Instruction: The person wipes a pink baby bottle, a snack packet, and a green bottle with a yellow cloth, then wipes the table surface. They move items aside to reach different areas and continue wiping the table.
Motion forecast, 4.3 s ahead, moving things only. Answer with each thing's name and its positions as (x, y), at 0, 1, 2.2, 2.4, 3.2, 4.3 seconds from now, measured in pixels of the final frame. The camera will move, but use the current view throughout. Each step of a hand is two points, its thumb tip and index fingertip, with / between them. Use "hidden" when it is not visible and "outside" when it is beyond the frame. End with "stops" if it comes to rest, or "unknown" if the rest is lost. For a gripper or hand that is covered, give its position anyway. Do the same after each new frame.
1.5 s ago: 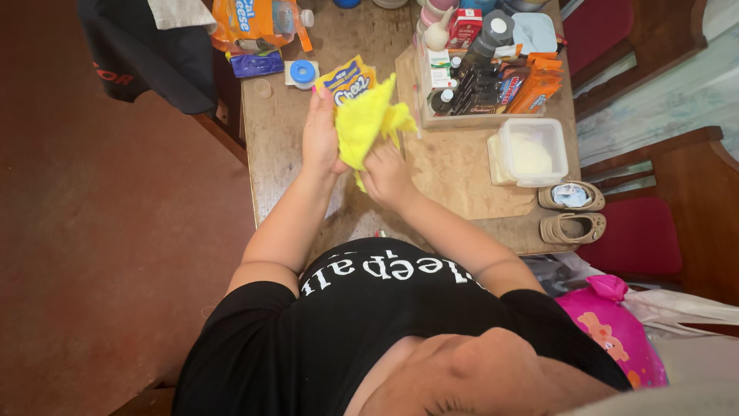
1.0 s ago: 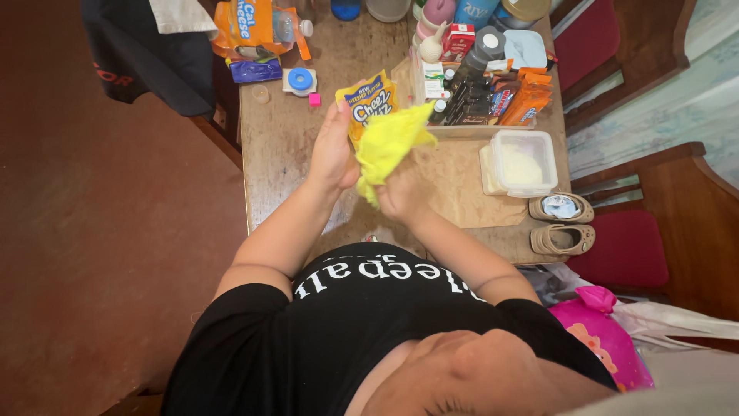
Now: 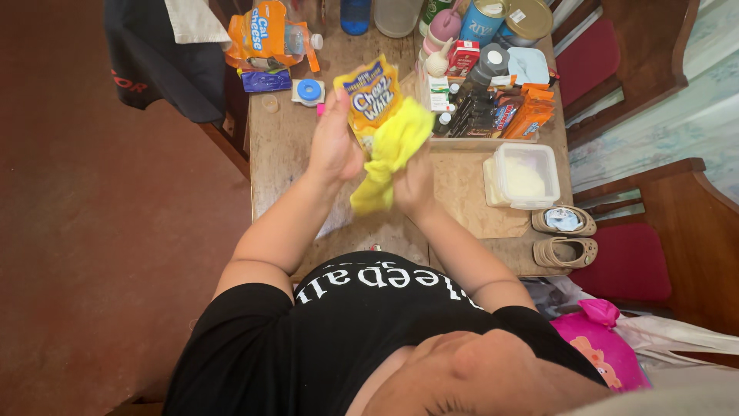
yellow Cheez Whiz packet: (372, 102) (355, 101) (357, 118) (335, 70) (339, 143) (309, 113)
yellow cloth: (393, 148) (359, 153) (404, 129) (362, 140) (362, 112) (328, 161)
left hand: (343, 91)/(366, 73) (318, 81)/(343, 70) (319, 80)/(342, 79) (331, 75)/(349, 83) (332, 92)/(352, 76) (298, 88)/(324, 61)
right hand: (390, 159)/(392, 126) (369, 176)/(368, 172) (402, 138)/(402, 109) (363, 161)/(366, 126) (376, 139)/(365, 126) (350, 185)/(350, 184)

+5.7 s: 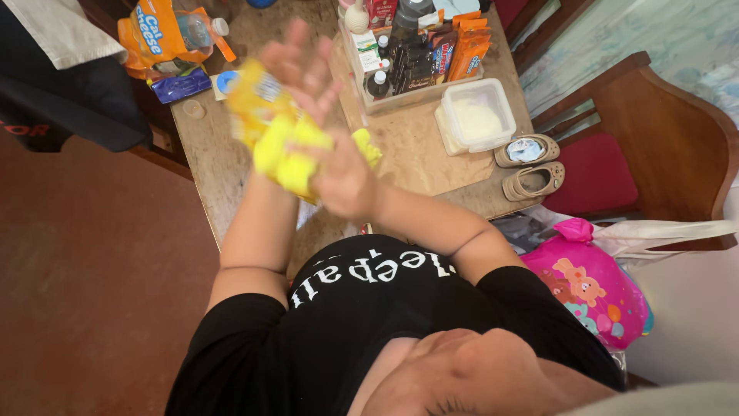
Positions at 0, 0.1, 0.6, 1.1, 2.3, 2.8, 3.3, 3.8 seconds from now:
yellow Cheez Whiz packet: (259, 110) (248, 120) (263, 118) (283, 119) (366, 52) (394, 39) (392, 51) hidden
yellow cloth: (291, 155) (307, 178) (321, 183) (333, 179) (383, 169) (395, 163) stops
left hand: (262, 90)/(281, 63) (233, 93)/(240, 51) (237, 91)/(247, 49) (277, 97)/(280, 62) outside (372, 22)/(385, 16) (371, 33)/(370, 17) (397, 57)/(386, 34)
right hand: (323, 182)/(317, 177) (328, 200)/(323, 193) (342, 206)/(336, 201) (342, 196)/(343, 190) (394, 150)/(390, 132) (392, 114)/(410, 79) (389, 99)/(406, 73) (393, 100)/(394, 85)

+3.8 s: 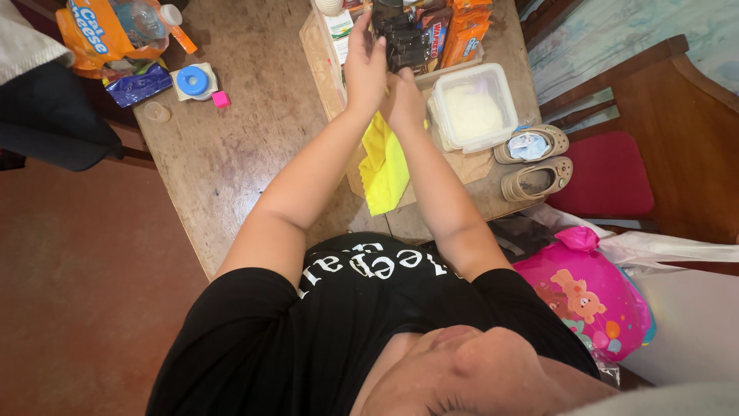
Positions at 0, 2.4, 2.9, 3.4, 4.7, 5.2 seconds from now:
yellow cloth: (383, 165) (391, 149) (343, 141) (290, 151) (260, 141) (258, 144)
green bottle with blue cap: hidden hidden (231, 165) (238, 208) (266, 167) (255, 179)
left hand: (381, 41)/(366, 13) outside (199, 80)/(153, 42) (235, 167)/(207, 140) (282, 173)/(248, 150) (274, 197)/(182, 147)
right hand: (379, 91)/(380, 73) (434, 112)/(397, 103) (366, 149)/(347, 108) (301, 142)/(284, 112) (274, 108)/(261, 115) (274, 184)/(270, 135)

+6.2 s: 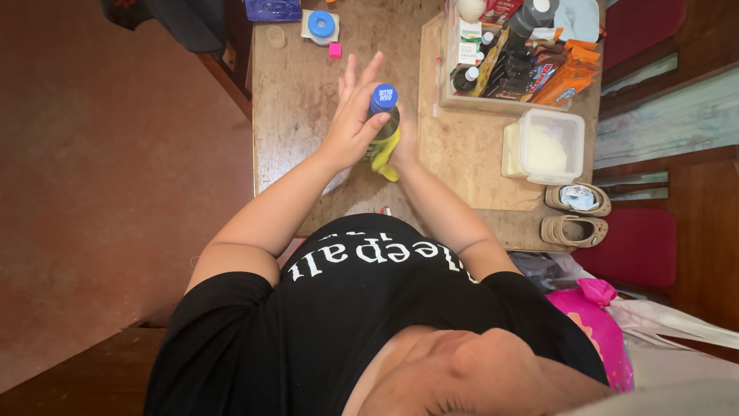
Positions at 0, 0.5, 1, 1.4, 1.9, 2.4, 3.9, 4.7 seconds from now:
yellow cloth: (386, 151) (390, 154) (393, 155) (405, 141) (405, 141) (394, 162) (405, 154) (396, 166)
green bottle with blue cap: (381, 125) (379, 127) (382, 134) (381, 139) (379, 139) (378, 138) (374, 152) (374, 152)
left hand: (389, 117)/(389, 91) (406, 120)/(394, 100) (404, 122)/(413, 89) (402, 130)/(423, 89) (402, 126)/(427, 66) (399, 127)/(413, 62) (424, 120)/(424, 100) (413, 117)/(415, 79)
right hand: (402, 107)/(378, 99) (397, 102)/(376, 95) (403, 93)/(383, 81) (398, 100)/(385, 85) (387, 107)/(382, 86) (393, 99)/(380, 85) (422, 79)/(420, 64) (383, 101)/(379, 88)

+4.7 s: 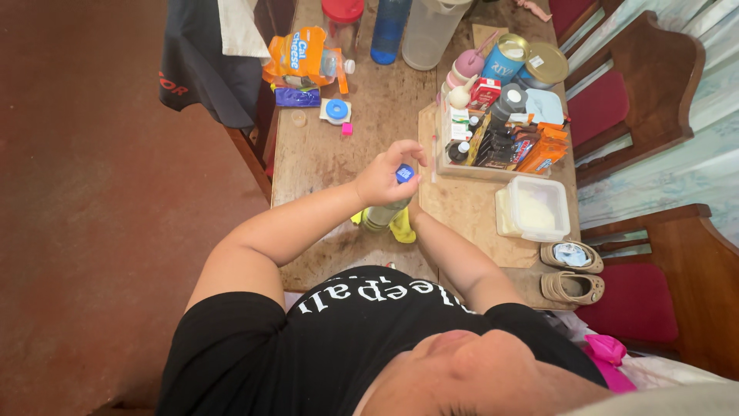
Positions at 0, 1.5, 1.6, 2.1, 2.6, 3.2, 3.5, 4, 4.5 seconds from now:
yellow cloth: (401, 225) (400, 223) (404, 217) (401, 222) (402, 224) (402, 224) (411, 212) (398, 222) (403, 219)
left hand: (418, 179)/(419, 148) (422, 170)/(412, 140) (414, 169)/(409, 140) (415, 176)/(415, 153) (417, 177)/(418, 162) (423, 188)/(421, 170) (419, 188)/(411, 157) (411, 183)/(408, 166) (415, 189)/(409, 174)
right hand: (389, 169)/(384, 159) (406, 164)/(393, 156) (407, 161)/(389, 155) (400, 170)/(387, 161) (393, 175)/(382, 167) (432, 180)/(422, 168) (409, 165)/(396, 162) (399, 169)/(388, 160) (396, 176)/(388, 163)

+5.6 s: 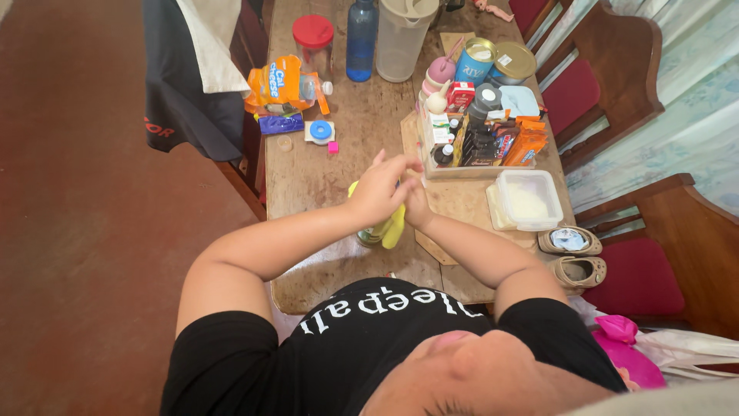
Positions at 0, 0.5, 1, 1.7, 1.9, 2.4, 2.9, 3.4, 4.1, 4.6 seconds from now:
yellow cloth: (393, 224) (406, 223) (402, 224) (391, 228) (394, 226) (398, 228) (394, 226) (399, 211) (411, 195) (395, 209)
green bottle with blue cap: (373, 228) (373, 223) (374, 220) (373, 226) (374, 220) (371, 227) (374, 229) (374, 231) (379, 211) (378, 198)
left hand: (411, 185)/(419, 167) (403, 185)/(424, 175) (406, 195)/(427, 174) (415, 196)/(418, 177) (411, 199)/(420, 184) (416, 194)/(417, 183) (413, 196)/(414, 185) (412, 193)/(413, 179) (390, 217)/(399, 167) (365, 185)/(394, 159)
right hand: (396, 186)/(383, 170) (407, 184)/(428, 178) (389, 185)/(384, 168) (395, 191)/(394, 193) (381, 200)/(382, 187) (387, 197)/(382, 190) (398, 194)/(387, 185) (386, 218)/(389, 187) (384, 231)/(402, 179) (367, 235)/(367, 211)

